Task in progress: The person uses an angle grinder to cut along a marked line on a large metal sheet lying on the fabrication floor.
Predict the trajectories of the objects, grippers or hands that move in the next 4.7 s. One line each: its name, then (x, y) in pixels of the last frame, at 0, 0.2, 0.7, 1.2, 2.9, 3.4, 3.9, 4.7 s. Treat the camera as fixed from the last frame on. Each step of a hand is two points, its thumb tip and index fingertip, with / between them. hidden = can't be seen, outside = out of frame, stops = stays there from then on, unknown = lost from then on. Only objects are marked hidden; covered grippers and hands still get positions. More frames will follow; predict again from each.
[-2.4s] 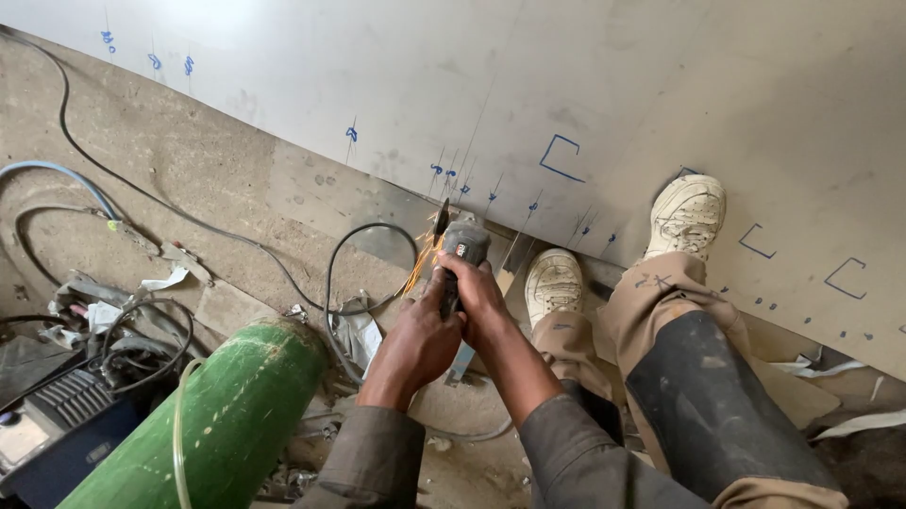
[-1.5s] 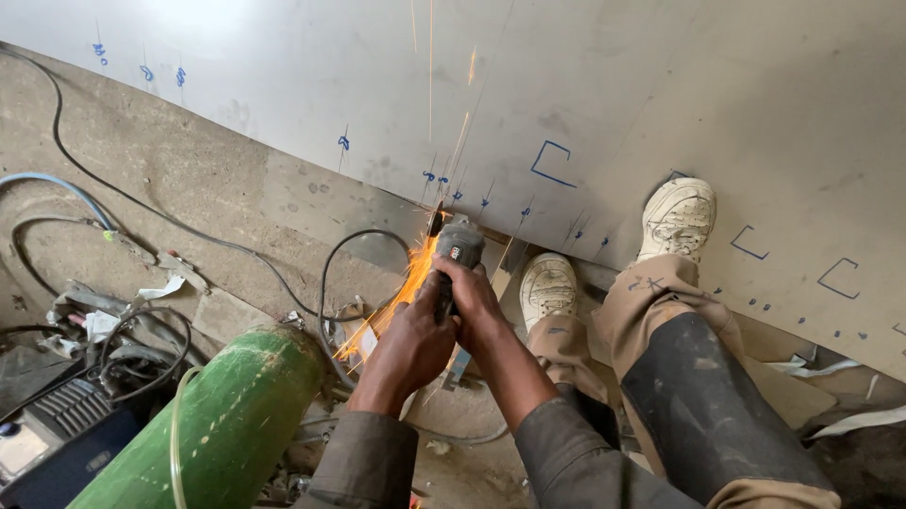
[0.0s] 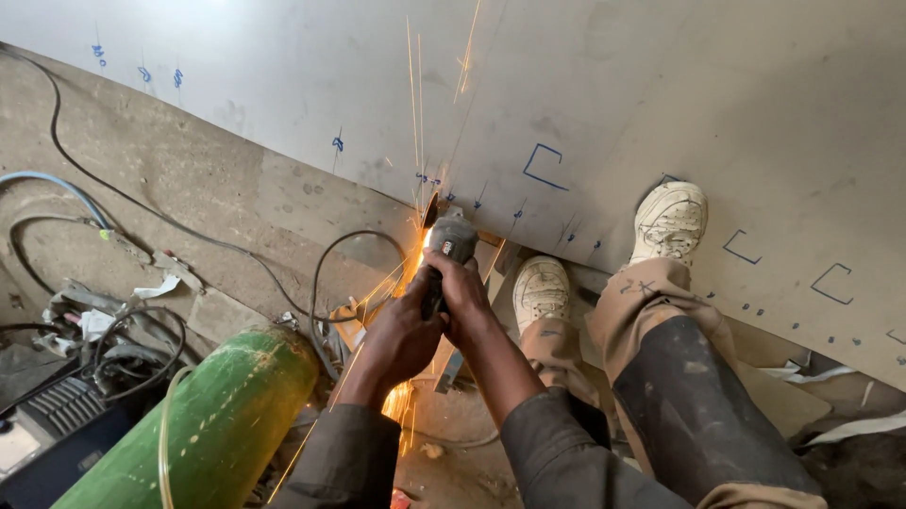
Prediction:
gray angle grinder: (447, 246) (448, 247) (446, 257) (444, 265) (446, 242) (449, 243) stops
left hand: (449, 318)/(433, 269) (452, 316)/(431, 265) (452, 317)/(434, 273) (442, 328)/(420, 286) (451, 315)/(434, 265) (452, 312)/(438, 261) stops
right hand: (411, 241)/(438, 254) (411, 241)/(440, 255) (416, 255)/(440, 266) (409, 267)/(437, 277) unknown

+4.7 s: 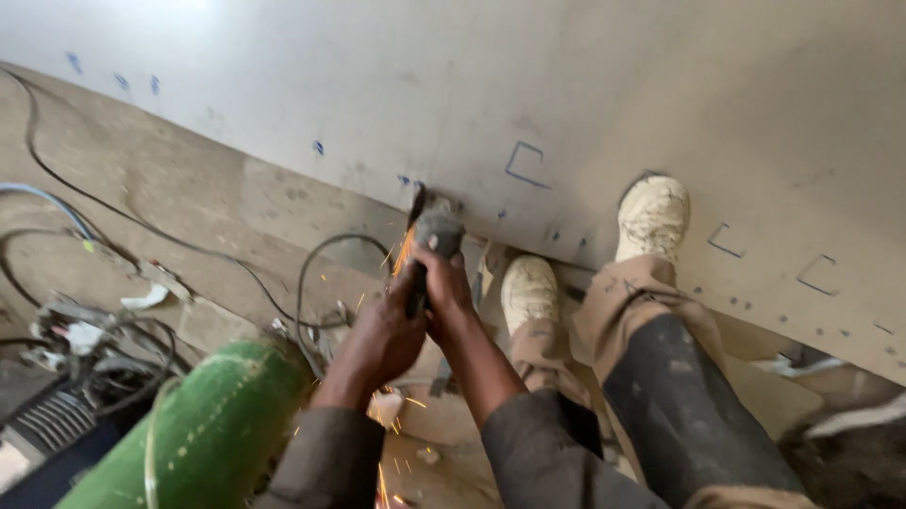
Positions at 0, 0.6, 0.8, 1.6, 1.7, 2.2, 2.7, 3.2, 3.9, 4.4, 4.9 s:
gray angle grinder: (433, 243) (437, 233) (443, 228) (448, 233) (448, 233) (447, 231) (436, 231) (437, 228) (440, 222) stops
left hand: (437, 310)/(423, 261) (440, 308)/(425, 256) (448, 302)/(430, 249) (456, 306)/(436, 251) (454, 306)/(434, 253) (447, 301)/(428, 248) (436, 303)/(416, 251) (441, 301)/(424, 249) (442, 299)/(425, 244) (446, 294)/(428, 239) (449, 292)/(431, 238)
right hand: (399, 233)/(434, 239) (401, 224)/(433, 233) (407, 218)/(437, 227) (412, 228)/(439, 237) (413, 227)/(439, 237) (403, 223)/(430, 232) (394, 228)/(427, 231) (397, 227)/(428, 234) (400, 223)/(427, 231) (400, 218)/(427, 225) (401, 213)/(427, 222)

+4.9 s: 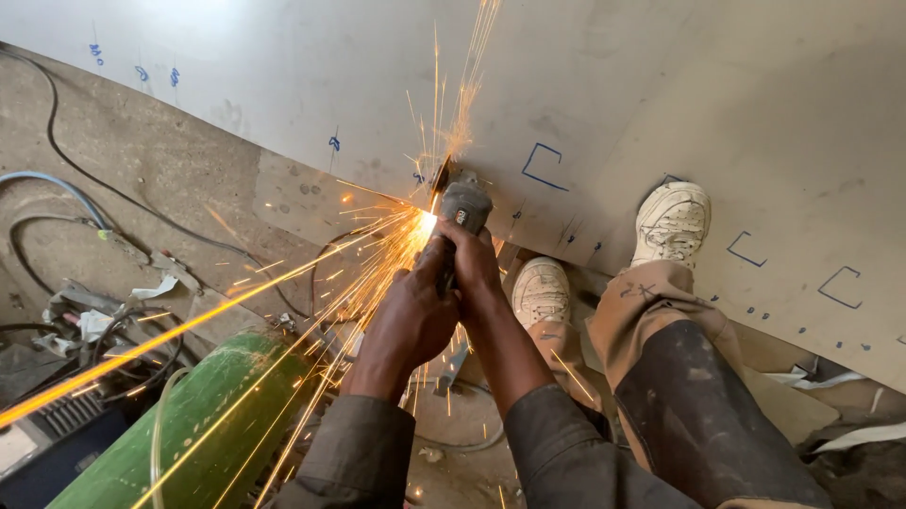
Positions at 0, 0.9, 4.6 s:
gray angle grinder: (459, 215) (463, 213) (483, 180)
left hand: (463, 292)/(445, 236) (461, 286)/(444, 231) (485, 261)/(463, 209)
right hand: (417, 209)/(442, 219) (421, 204)/(449, 215) (448, 176)/(476, 183)

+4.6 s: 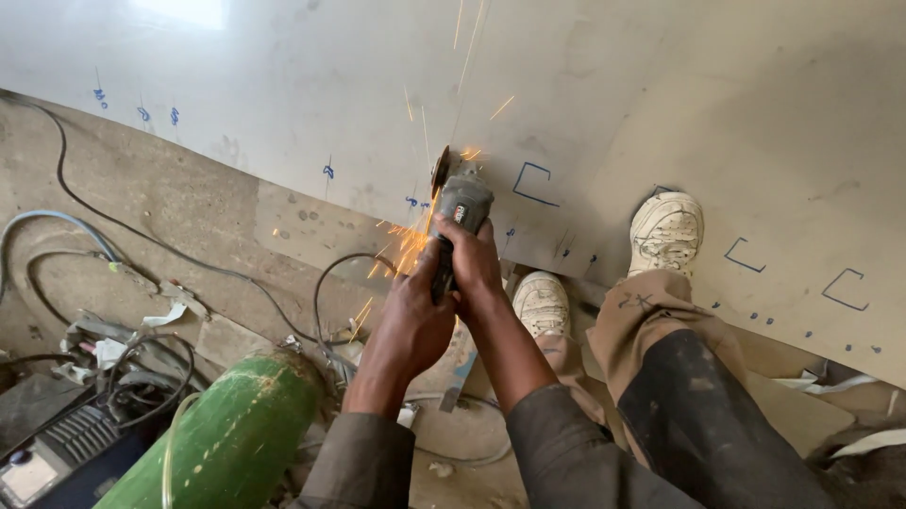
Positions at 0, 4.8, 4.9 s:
gray angle grinder: (459, 212) hidden (471, 158)

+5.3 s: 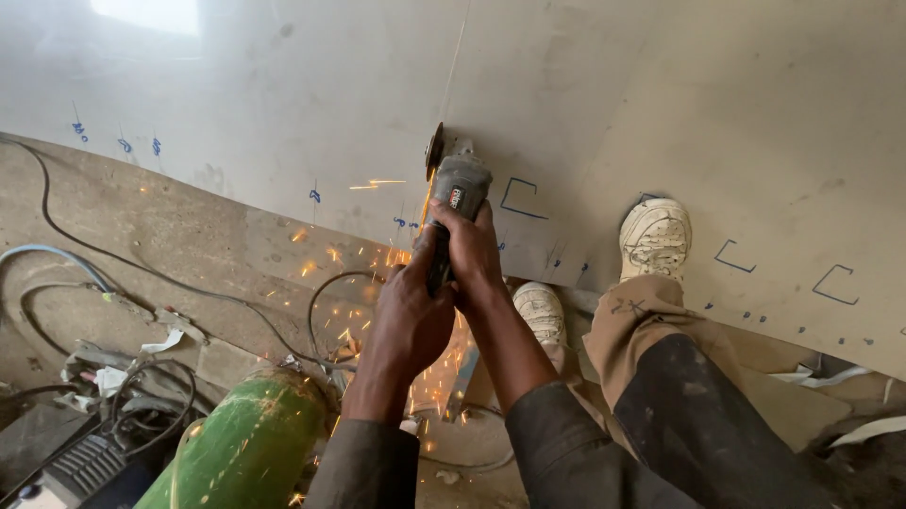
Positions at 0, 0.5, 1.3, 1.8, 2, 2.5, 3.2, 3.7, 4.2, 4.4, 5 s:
gray angle grinder: (457, 195) (458, 190) (462, 179) (467, 169) (473, 152) (484, 141) (486, 151) (490, 143) (491, 143) (490, 141) (490, 134)
left hand: (455, 287)/(435, 227) (458, 282)/(437, 222) (463, 272)/(439, 213) (467, 259)/(444, 200) (472, 250)/(448, 189) (493, 240)/(462, 179) (490, 248)/(459, 188) (491, 244)/(459, 182) (487, 242)/(458, 184) (487, 241)/(457, 183) (489, 234)/(459, 176)

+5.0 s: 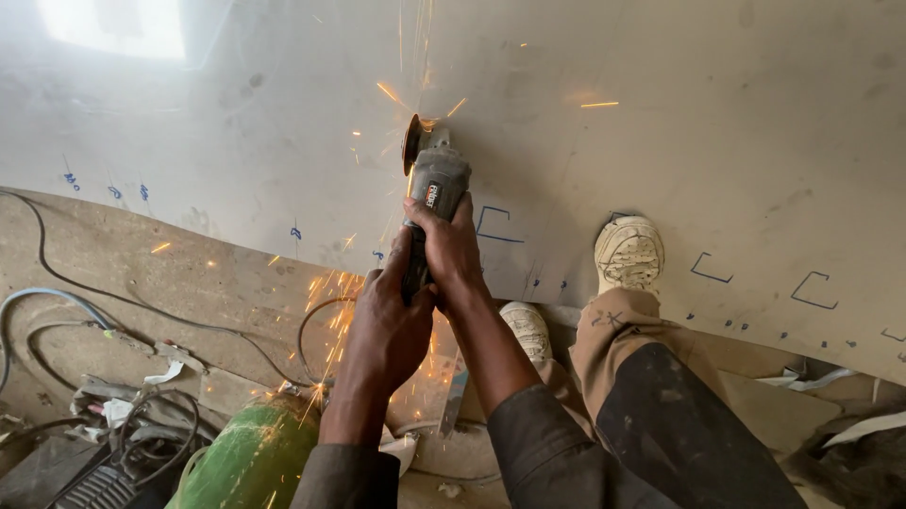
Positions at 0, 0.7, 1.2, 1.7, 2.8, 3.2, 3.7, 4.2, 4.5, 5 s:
gray angle grinder: (435, 192) (443, 173) (443, 166) (441, 185) (442, 143) (448, 132) (442, 146) (442, 118) (444, 117) (435, 135)
left hand: (436, 289)/(411, 230) (442, 273)/(413, 213) (444, 269)/(412, 209) (448, 246)/(413, 184) (437, 203)/(397, 140) (431, 208)/(393, 143) (431, 211)/(398, 146) (424, 203)/(390, 140) (419, 204)/(386, 141) (421, 216)/(388, 153)
right hand: (389, 192)/(455, 184) (390, 175)/(460, 164) (392, 168)/(461, 157) (402, 179)/(438, 183) (402, 125)/(460, 134) (402, 105)/(468, 121) (390, 118)/(448, 130) (389, 92)/(454, 105) (387, 93)/(458, 107) (386, 115)/(453, 127)

